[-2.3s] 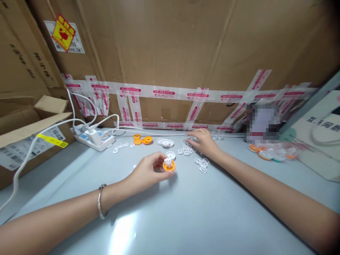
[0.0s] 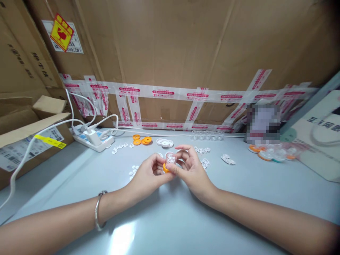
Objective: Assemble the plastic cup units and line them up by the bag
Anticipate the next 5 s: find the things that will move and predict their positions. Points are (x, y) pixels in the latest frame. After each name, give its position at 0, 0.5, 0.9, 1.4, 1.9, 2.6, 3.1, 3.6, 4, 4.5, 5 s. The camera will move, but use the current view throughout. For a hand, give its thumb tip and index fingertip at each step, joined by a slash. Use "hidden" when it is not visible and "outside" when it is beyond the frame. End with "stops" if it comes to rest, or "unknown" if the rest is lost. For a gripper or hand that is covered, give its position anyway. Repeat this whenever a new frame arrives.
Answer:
orange and white cup base with gears: (167, 167) (168, 157) (169, 159) (169, 160) (168, 164) (168, 167) (191, 134) (175, 167) (169, 164) (173, 168) (172, 168)
clear plastic dome cup: (171, 159) (167, 150) (167, 152) (168, 152) (166, 156) (184, 141) (195, 132) (177, 157) (171, 156) (175, 161) (172, 162)
left hand: (176, 172)/(166, 166) (171, 162)/(171, 155) (172, 163)/(174, 160) (171, 163)/(174, 159) (166, 156)/(170, 147) (174, 175)/(178, 155) (161, 155)/(164, 145) (174, 173)/(172, 148) (171, 167)/(173, 149) (173, 176)/(178, 154) (170, 175)/(173, 157)
right hand: (168, 165)/(176, 148) (171, 163)/(171, 154) (173, 162)/(172, 161) (174, 161)/(169, 159) (173, 162)/(165, 164) (169, 163)/(164, 160) (192, 125)/(189, 130) (180, 140)/(170, 164) (176, 147)/(167, 173) (176, 152)/(181, 176) (174, 154)/(174, 173)

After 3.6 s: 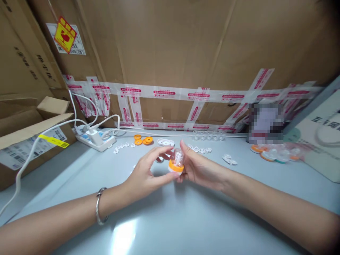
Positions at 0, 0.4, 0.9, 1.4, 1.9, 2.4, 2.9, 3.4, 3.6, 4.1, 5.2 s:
orange and white cup base with gears: (176, 166) (170, 164) (174, 168) (173, 169) (171, 172) (174, 176) (171, 166) (172, 167) (172, 165) (170, 160) (254, 151)
clear plastic dome cup: (178, 157) (172, 156) (176, 162) (173, 163) (167, 165) (169, 161) (170, 158) (170, 158) (171, 157) (173, 157) hidden
left hand: (175, 172)/(174, 148) (172, 167)/(174, 149) (175, 176)/(180, 154) (171, 175)/(175, 158) (169, 181)/(172, 158) (169, 171)/(165, 177) (167, 155)/(172, 150) (169, 156)/(170, 151) (165, 151)/(172, 149) (169, 165)/(175, 149) (116, 151)/(114, 149)
right hand: (181, 140)/(171, 164) (177, 147)/(168, 173) (177, 152)/(182, 176) (175, 154)/(176, 173) (175, 161)/(165, 176) (171, 177)/(167, 184) (174, 160)/(169, 164) (174, 157)/(166, 166) (175, 156)/(165, 164) (171, 158)/(170, 160) (252, 151)/(254, 148)

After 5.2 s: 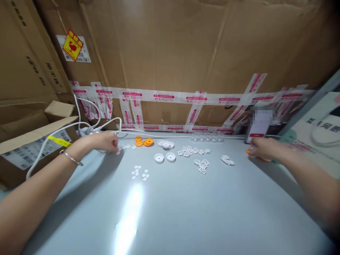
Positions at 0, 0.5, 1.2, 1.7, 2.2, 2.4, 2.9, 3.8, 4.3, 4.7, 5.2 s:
small white plastic disc: (117, 152) (139, 160) (175, 174) (175, 174) (176, 175) (175, 176) (176, 174) (175, 175) (175, 175) hidden hidden
orange round plastic base: hidden hidden (149, 144) (149, 144) (149, 144) (149, 144) (149, 144) (150, 144) (164, 150) (177, 175) (175, 174)
left hand: (118, 151)/(116, 150) (139, 148)/(140, 149) (162, 157)/(165, 156) (129, 165)/(130, 165) (127, 168)/(128, 171) (150, 165)/(150, 165) (174, 173)/(176, 175) (149, 149)/(148, 151) (160, 157)/(162, 157) (171, 177)/(176, 179) (170, 172)/(172, 173)
right hand: (248, 151)/(251, 148) (240, 131)/(246, 127) (192, 171)/(189, 170) (175, 183)/(173, 169) (177, 180)/(174, 175) (176, 183)/(174, 174) (177, 179)/(177, 171) (178, 179)/(176, 169) (181, 176)/(178, 167) (183, 173)/(180, 167) (177, 178)/(174, 172)

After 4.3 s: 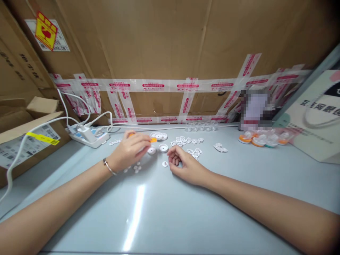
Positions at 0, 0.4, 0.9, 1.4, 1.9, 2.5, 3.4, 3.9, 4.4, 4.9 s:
orange round plastic base: (153, 140) (166, 164) (165, 163) (164, 164) (164, 160) (163, 162) stops
tiny white gear: hidden hidden hidden hidden hidden hidden hidden hidden (138, 161) (146, 162)
left hand: (148, 147)/(151, 148) (159, 166)/(165, 168) (159, 161)/(162, 163) (163, 162)/(165, 164) (156, 165)/(162, 164) (156, 164)/(164, 163) (154, 161)/(162, 163) (138, 163)/(141, 162) (135, 162)/(140, 165) (158, 165)/(159, 167)
right hand: (171, 165)/(168, 156) (174, 162)/(170, 156) (167, 167)/(164, 162) (165, 168)/(163, 164) (165, 164)/(160, 157) (166, 164)/(161, 162) (164, 166)/(162, 167) (165, 169)/(161, 159) (166, 168)/(160, 157) (163, 168)/(160, 157)

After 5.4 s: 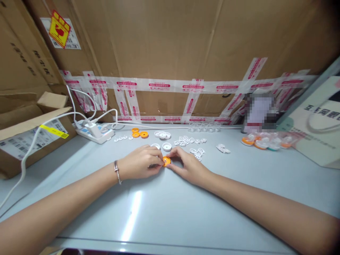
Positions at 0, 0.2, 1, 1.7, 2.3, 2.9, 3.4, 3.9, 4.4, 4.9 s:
tiny white gear: hidden hidden (145, 164) (143, 167) (164, 156) (166, 160) (165, 161) (166, 162) (166, 163) (167, 165)
left hand: (160, 166)/(165, 168) (160, 159)/(165, 161) (145, 166)/(145, 166) (144, 168)/(144, 165) (162, 156)/(165, 157) (161, 165)/(167, 163) (161, 164)/(165, 166) (161, 165)/(163, 166) (158, 155)/(158, 150) (158, 148)/(164, 138)
right hand: (168, 165)/(169, 159) (168, 165)/(168, 159) (169, 167)/(169, 158) (170, 166)/(169, 158) (173, 162)/(169, 158) (172, 163)/(168, 165) (171, 165)/(166, 165) (171, 167)/(166, 168) (167, 171)/(167, 160) (166, 169)/(164, 160)

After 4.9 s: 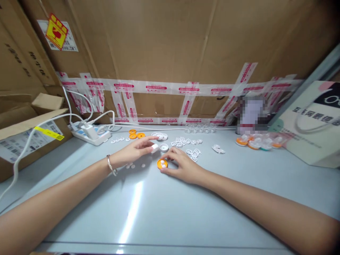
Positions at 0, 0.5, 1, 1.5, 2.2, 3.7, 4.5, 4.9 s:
orange round plastic base: (163, 164) (163, 163) (163, 163) (163, 165) (164, 165) (168, 151) (167, 153) (164, 161)
white round plastic cover: (155, 148) (159, 155) (159, 155) (162, 159) (165, 161) (163, 150) (164, 154) (160, 159)
left hand: (155, 149)/(161, 139) (159, 154)/(164, 151) (161, 155)/(164, 153) (164, 160)/(169, 158) (164, 165)/(166, 166) (164, 156)/(166, 148) (166, 160)/(163, 155) (162, 166)/(165, 159)
right hand: (163, 169)/(161, 161) (164, 168)/(163, 161) (164, 167)/(161, 160) (163, 168)/(161, 162) (164, 168)/(164, 161) (169, 153)/(164, 149) (169, 153)/(166, 155) (165, 159)/(163, 163)

